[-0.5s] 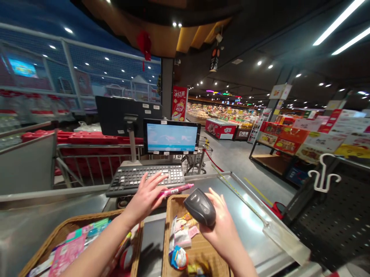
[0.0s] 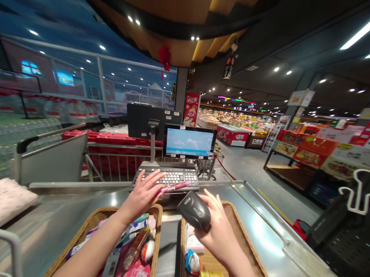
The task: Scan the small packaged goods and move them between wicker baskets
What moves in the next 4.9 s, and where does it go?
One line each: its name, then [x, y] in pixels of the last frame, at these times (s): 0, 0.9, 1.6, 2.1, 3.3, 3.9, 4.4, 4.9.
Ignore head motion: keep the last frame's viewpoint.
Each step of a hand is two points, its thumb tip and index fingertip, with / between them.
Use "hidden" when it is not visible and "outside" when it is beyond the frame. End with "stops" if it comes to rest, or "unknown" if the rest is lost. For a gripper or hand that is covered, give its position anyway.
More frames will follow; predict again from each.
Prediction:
black handheld barcode scanner: [194, 211] [183, 213] [167, 221] [155, 231] [240, 227] [248, 223] [254, 226] [241, 211]
slim pink candy stick pack: [175, 187] [165, 187] [143, 208] [130, 240] [123, 252] stops
small yellow candy pack: [213, 274] [213, 274] [213, 274] [213, 274] [213, 274] [213, 274] [210, 240] [207, 206]
left hand: [162, 191]/[165, 189] [148, 192]/[152, 190] [122, 219]/[128, 214] [106, 256]/[112, 247] [213, 269]/[219, 245] [215, 261]/[219, 262] unknown
right hand: [204, 230]/[191, 206] [193, 232]/[178, 209] [178, 240]/[163, 218] [164, 252]/[151, 230] [246, 245]/[239, 220] [254, 240]/[249, 216] [259, 242]/[254, 218] [245, 226]/[241, 205]

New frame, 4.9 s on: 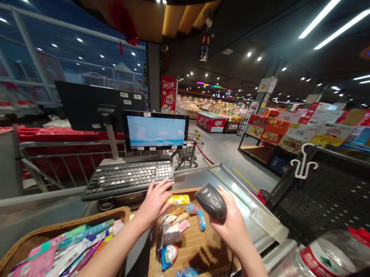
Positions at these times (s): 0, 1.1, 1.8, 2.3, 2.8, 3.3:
black handheld barcode scanner: [211, 202] [105, 224] [90, 241] [89, 248] [74, 265] outside
small yellow candy pack: [179, 200] [95, 196] [89, 199] [87, 210] [51, 265] outside
left hand: [171, 201]/[171, 200] [62, 212]/[68, 207] [47, 218]/[56, 210] [40, 233]/[49, 229] outside outside
right hand: [214, 216]/[211, 195] [117, 245]/[97, 225] [105, 262]/[82, 238] [104, 268]/[81, 247] outside/[67, 265] outside

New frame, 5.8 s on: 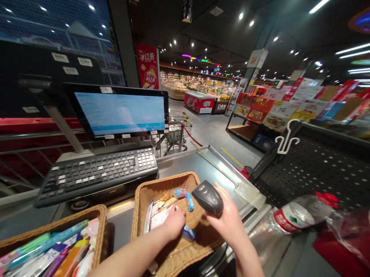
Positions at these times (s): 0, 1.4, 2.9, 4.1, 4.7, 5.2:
black handheld barcode scanner: [208, 198] [93, 220] [39, 272] [53, 274] [183, 216] [200, 204]
blue gum pack: [187, 232] [38, 211] [2, 225] outside outside outside
left hand: [183, 227]/[187, 226] outside/[18, 215] outside outside [150, 238]/[149, 219] unknown
right hand: [211, 212]/[207, 191] [105, 241]/[85, 217] outside/[20, 276] outside [187, 235]/[182, 208] [206, 219]/[201, 195]

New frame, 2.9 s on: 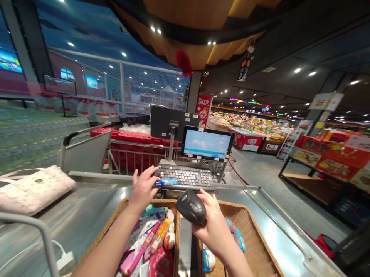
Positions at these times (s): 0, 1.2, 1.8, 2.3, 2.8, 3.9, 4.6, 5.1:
black handheld barcode scanner: [191, 207] [186, 215] [253, 227] [266, 228] [265, 224] [266, 227] [256, 223] [223, 209]
blue gum pack: [166, 182] [147, 219] stops
long white sachet with purple end: hidden hidden hidden hidden hidden hidden [219, 203] [185, 184]
left hand: [155, 185]/[160, 182] [130, 229]/[140, 222] [214, 240]/[212, 225] unknown
right hand: [199, 225]/[187, 204] [193, 233]/[183, 215] [258, 245]/[252, 220] [274, 246]/[267, 221] [271, 240]/[265, 217] [274, 244]/[266, 219] [262, 238]/[255, 214] [233, 227]/[220, 203]

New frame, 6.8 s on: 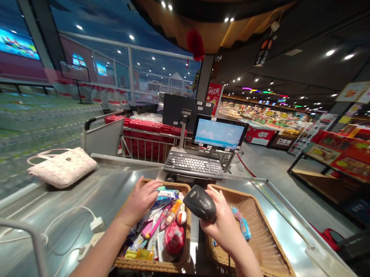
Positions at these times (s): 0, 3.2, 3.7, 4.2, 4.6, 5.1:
black handheld barcode scanner: [200, 203] [284, 228] [283, 226] [283, 224] [281, 219] [259, 209]
long white sachet with purple end: [164, 191] [185, 194] stops
egg-shaped white and blue toy candy: [220, 238] [220, 238] [220, 238] [235, 232] [245, 191] [229, 183]
right hand: [209, 220]/[196, 201] [288, 244]/[285, 219] [287, 241]/[285, 217] [287, 240]/[284, 216] [282, 230]/[283, 212] [266, 226]/[256, 200]

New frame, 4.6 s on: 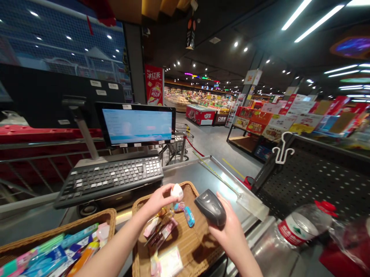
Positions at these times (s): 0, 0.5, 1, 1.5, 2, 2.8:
black handheld barcode scanner: [210, 208] [187, 212] [159, 226] [122, 243] [101, 259] outside
egg-shaped white and blue toy candy: [176, 192] [142, 200] [109, 211] [44, 238] [1, 259] outside
left hand: [178, 198]/[179, 190] [152, 206]/[155, 192] [132, 210]/[132, 194] [97, 223]/[97, 204] [78, 233]/[81, 211] outside
right hand: [211, 221]/[211, 199] [195, 230]/[183, 204] [169, 244]/[153, 216] [136, 259]/[111, 239] outside/[89, 258] outside

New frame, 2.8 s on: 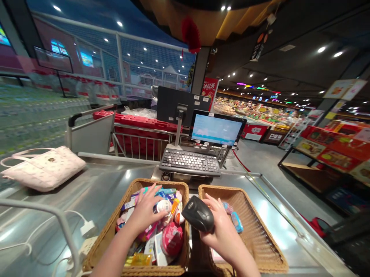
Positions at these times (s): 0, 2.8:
black handheld barcode scanner: [198, 214] [286, 229]
left hand: [166, 212]/[164, 203] [233, 227]/[235, 225]
right hand: [207, 231]/[194, 213] [289, 243]/[284, 221]

